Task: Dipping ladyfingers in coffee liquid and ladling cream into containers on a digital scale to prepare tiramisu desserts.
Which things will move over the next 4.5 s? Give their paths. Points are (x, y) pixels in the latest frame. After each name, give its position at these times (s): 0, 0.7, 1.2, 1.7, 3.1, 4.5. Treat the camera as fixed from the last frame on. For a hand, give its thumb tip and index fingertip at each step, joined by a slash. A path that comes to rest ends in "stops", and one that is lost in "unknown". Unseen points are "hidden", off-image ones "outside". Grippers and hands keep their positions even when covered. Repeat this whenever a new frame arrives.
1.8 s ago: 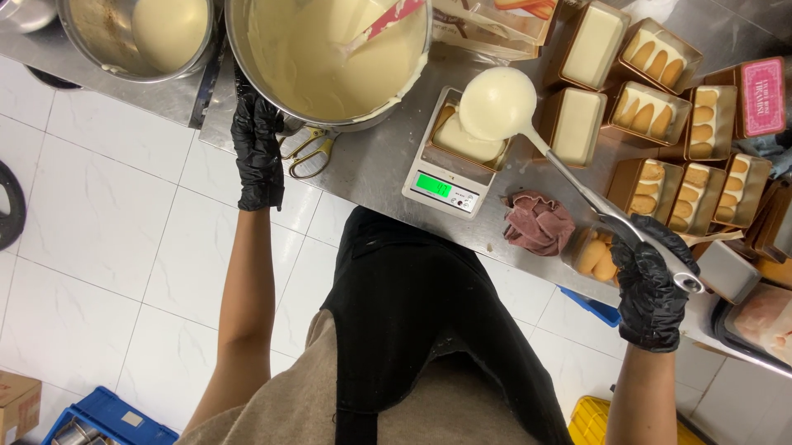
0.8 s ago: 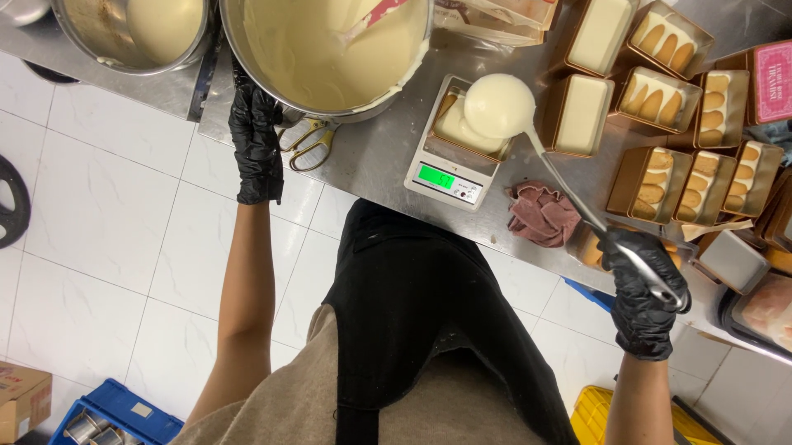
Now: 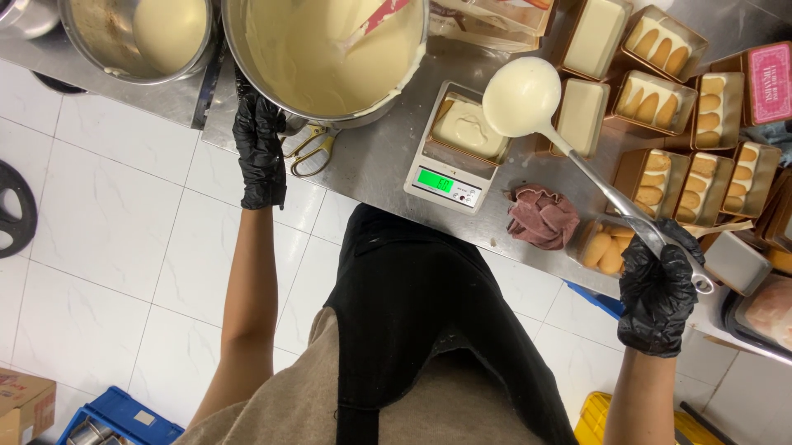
steel ladle: (582, 166) (590, 147) (397, 69) (383, 78) stops
gold rectangular tiramisu tin: (469, 131) (469, 131) (469, 131) (469, 131) (543, 189) (565, 212)
left hand: (265, 107)/(267, 87) (267, 109)/(255, 83) (275, 115)/(269, 97) (426, 182)/(404, 124) (491, 224)/(501, 140) (486, 233)/(533, 154)
right hand: (674, 253)/(669, 237) (706, 248)/(692, 227) (495, 112)/(480, 83) (520, 177)/(522, 141) (550, 241)/(603, 164) (525, 248)/(593, 185)

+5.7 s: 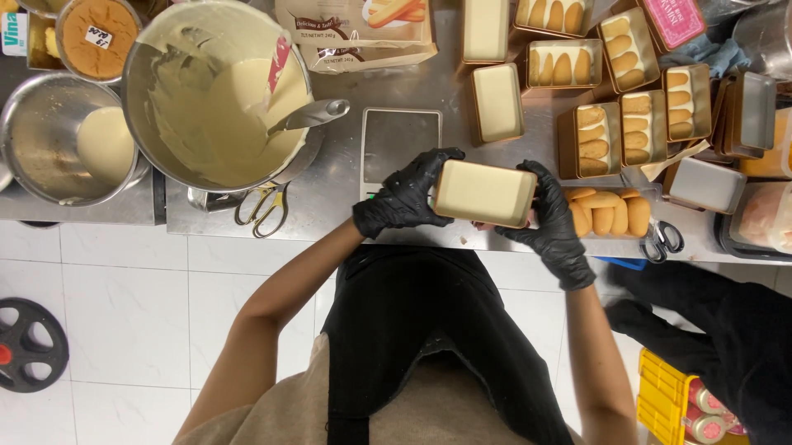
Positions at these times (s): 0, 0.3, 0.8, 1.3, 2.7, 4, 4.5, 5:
steel ladle: (287, 121) (287, 121) (287, 121) (287, 121) (287, 121) (287, 121) (287, 121) (257, 157)
gold rectangular tiramisu tin: (485, 194) (535, 176) (534, 154) (535, 159) (518, 149) stops
gold rectangular tiramisu tin: (563, 64) (563, 64) (563, 64) (563, 71) (398, 142) (375, 153) stops
left hand: (453, 222)/(459, 153) (509, 210)/(500, 150) (517, 189)/(503, 136) (520, 182)/(501, 135) (413, 237)/(413, 232) (371, 218)/(369, 198) (298, 215)/(289, 204) (208, 211)/(208, 214)
right hand: (498, 231)/(528, 167) (554, 210)/(567, 145) (558, 172)/(574, 139) (561, 109)/(561, 88) (404, 175)/(398, 164) (428, 205)/(430, 197) (356, 165)/(354, 115) (281, 179)/(239, 168)

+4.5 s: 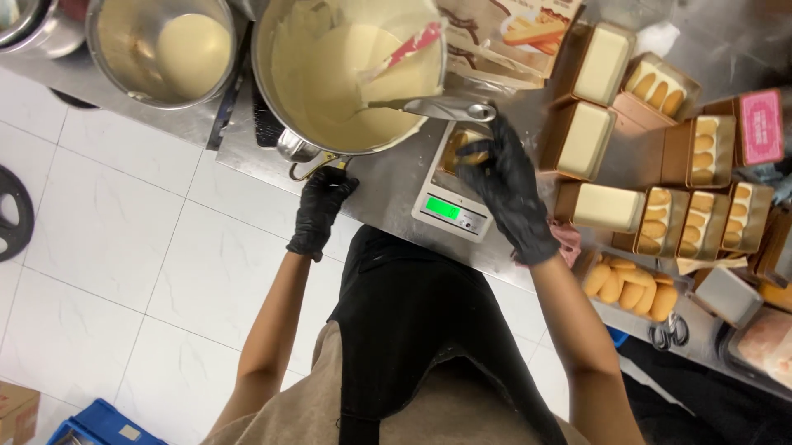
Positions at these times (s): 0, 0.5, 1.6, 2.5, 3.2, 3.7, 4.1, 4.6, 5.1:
steel ladle: (398, 105) (368, 122) (440, 119) (571, 175) (560, 203) (570, 204) (554, 198) (575, 193) (574, 196)
left hand: (358, 188)/(352, 174) (294, 153)/(293, 157) (293, 156)/(290, 149) (291, 160)/(284, 144) (283, 151)/(280, 139) (281, 149)/(274, 127) (285, 150)/(276, 126) (286, 146)/(281, 141) (287, 148)/(282, 144)
right hand: (462, 168)/(479, 121) (394, 154)/(364, 127) (552, 147)/(532, 125) (691, 225)/(674, 200) (630, 268)/(629, 241) (632, 275)/(636, 254) (615, 267)/(619, 243) (656, 267)/(660, 244) (652, 270)/(654, 246)

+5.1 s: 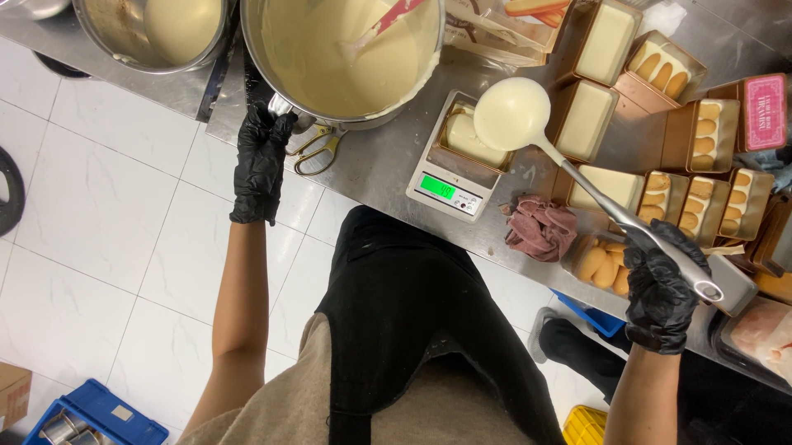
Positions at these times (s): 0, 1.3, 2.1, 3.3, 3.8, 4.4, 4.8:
steel ladle: (582, 180) (561, 185) (582, 174) (575, 181) (568, 183) stops
left hand: (286, 120)/(281, 116) (285, 120)/(280, 112) (287, 118)/(277, 93) (289, 120)/(275, 87) (287, 117)/(276, 86) (289, 116)/(281, 89) (289, 117)/(284, 99)
right hand: (660, 257)/(663, 233) (617, 264)/(621, 246) (664, 266)/(666, 245) (649, 266)/(644, 250) (631, 259)/(619, 257) (633, 264)/(627, 255) (630, 270)/(635, 255)

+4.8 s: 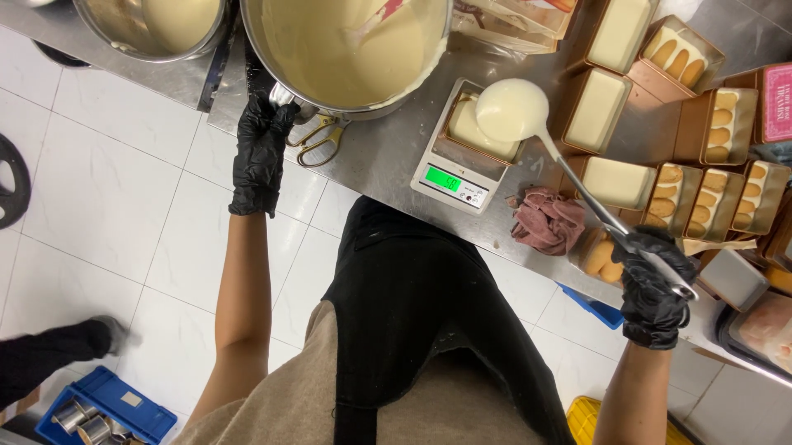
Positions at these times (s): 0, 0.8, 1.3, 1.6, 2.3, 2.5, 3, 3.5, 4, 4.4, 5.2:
steel ladle: (572, 177) (580, 173) (602, 157) (597, 164) (607, 163) (626, 149) (433, 84) (447, 28) stops
gold rectangular tiramisu tin: (481, 129) (481, 129) (481, 129) (481, 129) (481, 129) (481, 129) (481, 129) (481, 129) (499, 149) (569, 174) (604, 209)
left hand: (289, 111)/(284, 94) (290, 110)/(280, 82) (292, 112)/(277, 78) (294, 112)/(286, 87) (294, 115)/(293, 104) (292, 116)/(290, 108) (295, 118)/(291, 104) (384, 187)/(380, 154) (461, 173)/(476, 107) (514, 207)/(532, 133) (540, 226)/(598, 154)
right hand: (637, 262)/(643, 247) (640, 261)/(645, 250) (690, 256)/(694, 243) (697, 245)/(688, 230) (724, 244)/(707, 227) (766, 245)/(748, 231) (503, 105)/(495, 70) (562, 193)/(565, 164) (497, 189)/(538, 129) (562, 220)/(620, 144) (556, 245)/(631, 180)

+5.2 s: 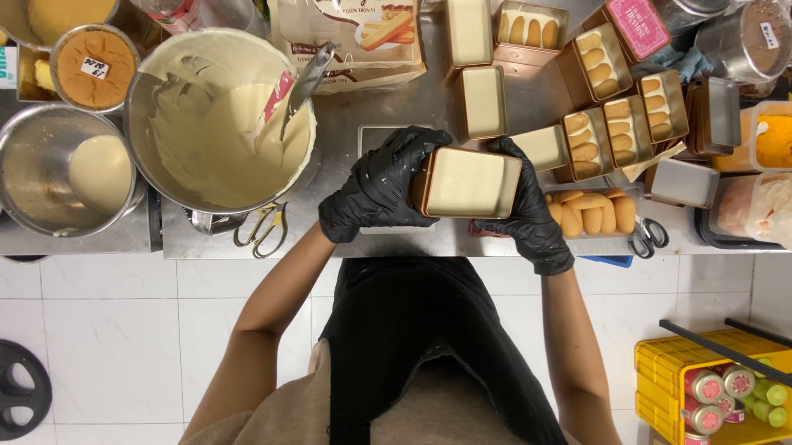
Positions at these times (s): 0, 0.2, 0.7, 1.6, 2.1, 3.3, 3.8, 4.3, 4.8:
gold rectangular tiramisu tin: (470, 183) (467, 186) (458, 197) (561, 91) (554, 60) (520, 73) stops
gold rectangular tiramisu tin: (531, 28) (531, 28) (531, 28) (531, 28) (531, 28) outside (387, 150) stops
left hand: (439, 217)/(445, 141) (434, 221)/(438, 145) (426, 225)/(428, 152) (496, 135)/(498, 103) (399, 176)/(402, 162) (348, 215)/(346, 199) (351, 204)/(339, 184) (336, 212)/(328, 192) (307, 220)/(305, 205)
right hand: (469, 224)/(501, 143) (466, 230)/(499, 145) (471, 240)/(504, 158) (546, 139)/(598, 84) (542, 101)/(586, 55) (597, 14)/(589, 3) (435, 170)/(422, 160) (442, 191)/(438, 175) (452, 212)/(456, 196)

